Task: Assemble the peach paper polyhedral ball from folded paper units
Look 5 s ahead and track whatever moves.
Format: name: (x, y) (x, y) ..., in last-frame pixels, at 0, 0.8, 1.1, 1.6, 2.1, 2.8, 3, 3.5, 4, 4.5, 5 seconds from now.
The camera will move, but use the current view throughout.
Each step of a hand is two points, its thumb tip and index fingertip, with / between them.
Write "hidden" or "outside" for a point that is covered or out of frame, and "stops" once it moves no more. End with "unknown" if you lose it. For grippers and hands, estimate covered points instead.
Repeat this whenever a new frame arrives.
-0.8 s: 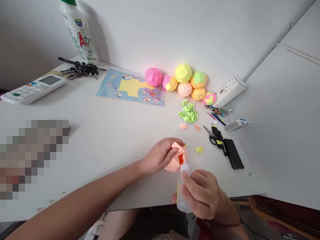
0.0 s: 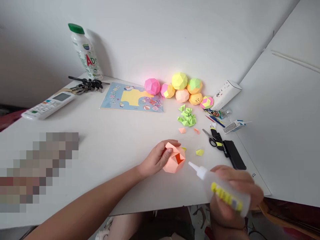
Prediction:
small glue bottle with yellow label: (222, 191) (221, 141) (213, 142) stops
folded peach paper unit: (172, 147) (165, 143) (164, 143) (170, 150) (173, 159) (200, 153) (192, 151) (186, 152) (186, 154) (184, 157) (186, 160)
left hand: (171, 148)/(178, 145) (166, 146)/(169, 145) (164, 146)/(166, 149) (168, 152)/(171, 155) (171, 161)/(179, 162) (185, 185)/(177, 149) (182, 180)/(172, 147) (178, 174)/(177, 146) (176, 167)/(175, 142) (178, 169)/(179, 145) (178, 168)/(179, 146)
right hand: (227, 210)/(236, 181) (213, 143)/(226, 143) (204, 144)/(215, 143) (206, 146)/(214, 147) (207, 152)/(206, 151) (204, 152)/(202, 155) (196, 149)/(194, 153) (191, 150)/(189, 154) (189, 152)/(187, 157) (187, 155)/(186, 159) (189, 157)/(187, 161)

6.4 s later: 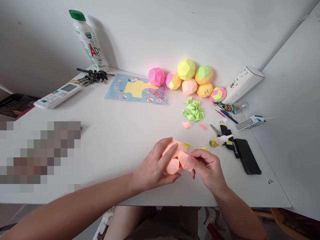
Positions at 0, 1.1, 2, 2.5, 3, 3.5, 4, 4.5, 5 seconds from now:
folded peach paper unit: (186, 161) (183, 165) (184, 168) stops
left hand: (179, 173)/(179, 144) (178, 167)/(179, 146) (178, 169)/(178, 147) (178, 171)/(175, 148) stops
right hand: (188, 157)/(189, 163) (184, 160)/(185, 167) (183, 161)/(187, 170) (183, 162)/(186, 170) (182, 162)/(186, 169) (182, 162)/(185, 169) (182, 161)/(185, 169) (182, 161)/(185, 168) (182, 164)/(187, 170)

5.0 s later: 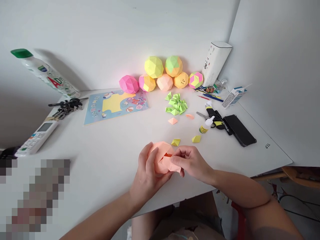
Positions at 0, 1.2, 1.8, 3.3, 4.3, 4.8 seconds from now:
right hand: (170, 160)/(177, 165) (171, 161)/(175, 165) (171, 160)/(175, 164) (170, 161)/(169, 164) (168, 162)/(175, 172) (169, 163)/(182, 170)

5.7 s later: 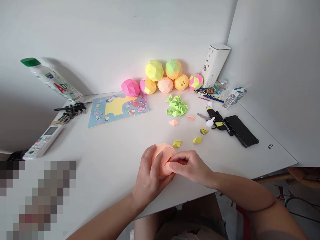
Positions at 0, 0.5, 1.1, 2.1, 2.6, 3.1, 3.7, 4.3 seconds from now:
right hand: (172, 165)/(178, 172) (170, 165)/(178, 173) (172, 164)/(180, 172) (169, 163)/(177, 173) (169, 162)/(175, 170) (171, 165)/(177, 171) (170, 164)/(173, 162) (172, 161)/(171, 161)

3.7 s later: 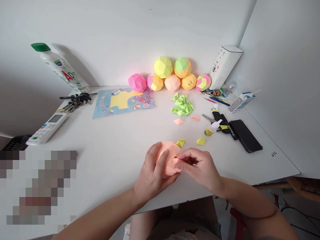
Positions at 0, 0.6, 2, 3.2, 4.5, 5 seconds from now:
left hand: (177, 169)/(170, 151) (176, 170)/(168, 149) (178, 173)/(166, 144) (179, 175)/(168, 148) (178, 168)/(170, 151) (181, 175)/(173, 155)
right hand: (175, 163)/(178, 161) (177, 160)/(176, 160) (176, 160)/(170, 160) (175, 163)/(179, 166) (172, 165)/(178, 178) (172, 167)/(176, 177)

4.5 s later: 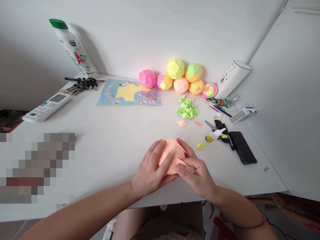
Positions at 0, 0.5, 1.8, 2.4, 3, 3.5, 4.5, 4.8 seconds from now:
large peach paper polyhedral ball: (171, 157) (172, 157) (173, 158) (173, 158) (173, 158) (172, 158) (173, 162) (174, 167)
left hand: (178, 169)/(176, 151) (181, 176)/(178, 155) (179, 174)/(182, 160) (180, 173)/(180, 159) (179, 173)/(179, 157) (177, 174)/(176, 151) (177, 181)/(177, 150) (175, 179)/(177, 150)
right hand: (175, 165)/(179, 179) (175, 166)/(177, 177) (177, 165)/(176, 174) (176, 165)/(177, 174) (176, 169)/(176, 172) (182, 163)/(182, 166) (181, 161)/(184, 165) (186, 161)/(185, 163)

